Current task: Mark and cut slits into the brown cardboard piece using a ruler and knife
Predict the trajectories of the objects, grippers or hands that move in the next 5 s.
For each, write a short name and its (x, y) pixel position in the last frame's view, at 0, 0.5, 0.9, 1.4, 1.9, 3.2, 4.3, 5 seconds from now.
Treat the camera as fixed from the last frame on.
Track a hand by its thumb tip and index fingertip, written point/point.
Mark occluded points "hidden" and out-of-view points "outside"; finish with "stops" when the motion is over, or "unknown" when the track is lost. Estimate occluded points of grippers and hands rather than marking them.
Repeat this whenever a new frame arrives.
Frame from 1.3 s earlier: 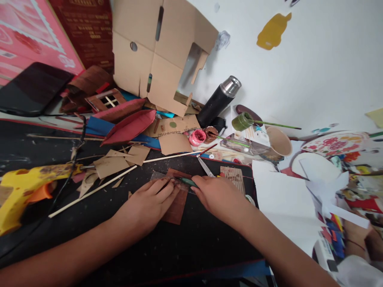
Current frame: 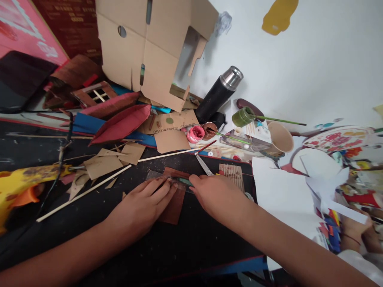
right hand: (197, 187)/(196, 187) (198, 188)/(200, 189) (196, 187)/(198, 188) (194, 185)/(194, 186) (201, 188)/(193, 186) (193, 189)/(194, 186) (199, 189)/(194, 186) (207, 191)/(199, 189)

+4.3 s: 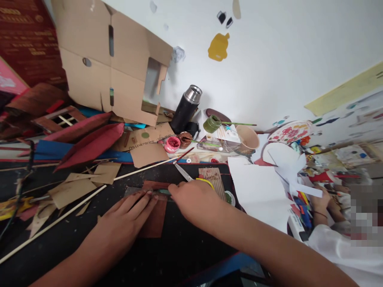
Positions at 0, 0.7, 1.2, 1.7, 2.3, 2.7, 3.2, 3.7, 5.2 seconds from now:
green and black utility knife: (166, 192) (171, 194) (176, 193) (173, 193) (172, 191) (171, 192) (172, 192) (166, 190) (163, 191)
right hand: (178, 196)/(174, 194) (186, 196)/(180, 196) (187, 196)/(184, 195) (183, 195)/(182, 195) (183, 192)/(180, 193) (183, 194)/(179, 194) (185, 193)/(181, 193) (175, 192)/(173, 190) (178, 192)/(173, 192)

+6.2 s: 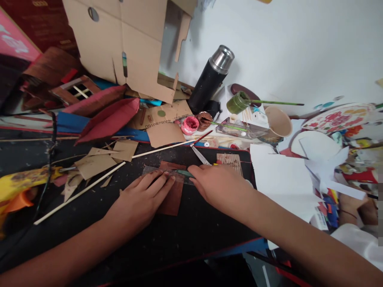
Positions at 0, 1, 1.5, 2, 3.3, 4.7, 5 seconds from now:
green and black utility knife: (186, 173) (180, 173) (178, 172) (184, 174) (195, 177) (184, 173) (181, 173)
right hand: (197, 178)/(196, 177) (193, 176)/(189, 175) (195, 176)/(188, 174) (201, 178)/(194, 177) (199, 183)/(200, 187) (195, 177)/(191, 175) (198, 178)/(191, 176)

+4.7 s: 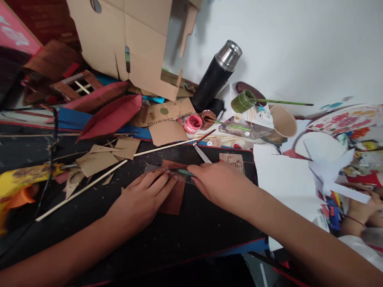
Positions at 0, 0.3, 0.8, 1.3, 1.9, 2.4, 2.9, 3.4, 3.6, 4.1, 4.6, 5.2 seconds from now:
green and black utility knife: (186, 172) (183, 172) (188, 174) (191, 175) (197, 174) (197, 176) (195, 175) (193, 174) (192, 175) (195, 176) (199, 173) (197, 176)
right hand: (197, 177)/(193, 174) (200, 178)/(193, 176) (207, 180)/(200, 179) (210, 182)/(202, 180) (207, 181)/(206, 180) (206, 182)/(206, 181) (206, 181)/(204, 181) (205, 180)/(202, 179) (205, 180)/(201, 178) (209, 181)/(205, 180) (208, 180)/(206, 178) (207, 183)/(205, 181)

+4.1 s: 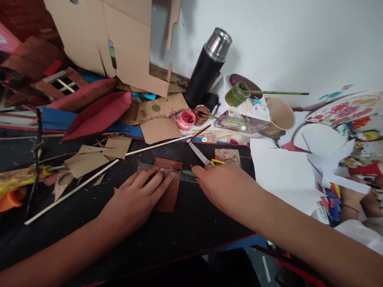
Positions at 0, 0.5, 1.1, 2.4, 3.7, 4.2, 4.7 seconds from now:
green and black utility knife: (189, 173) (193, 171) (192, 173) (187, 175) (181, 171) (186, 173) (187, 172)
right hand: (204, 178)/(200, 177) (203, 177)/(201, 175) (202, 180)/(200, 178) (195, 179)/(192, 176) (200, 177)/(192, 175) (204, 178)/(197, 177) (201, 177)/(197, 176)

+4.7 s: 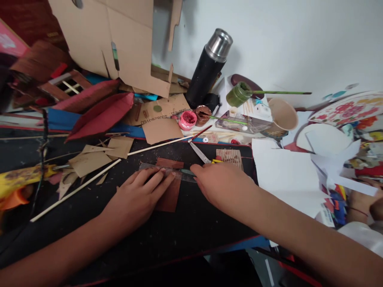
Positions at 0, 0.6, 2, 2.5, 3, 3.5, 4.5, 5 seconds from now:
brown painted cardboard piece: (166, 185) (166, 185) (166, 186) (170, 187) (179, 185) stops
clear plastic ruler: (169, 172) (171, 172) (213, 158) (211, 160) (207, 162) (177, 178) (179, 182) (180, 182)
green and black utility knife: (188, 172) (196, 178) (223, 179) (222, 180) (221, 180) (204, 186) stops
left hand: (153, 190)/(174, 175) (155, 188)/(172, 176) (162, 190)/(184, 187) (163, 198)/(183, 181) (169, 185)/(173, 162) (147, 200)/(162, 191) (162, 200)/(176, 189) (163, 200)/(176, 188)
right hand: (202, 176)/(198, 176) (194, 184)/(193, 172) (212, 186)/(213, 174) (212, 187)/(214, 176) (210, 187)/(212, 178) (202, 191)/(202, 180) (202, 193)/(200, 182) (202, 193)/(201, 183)

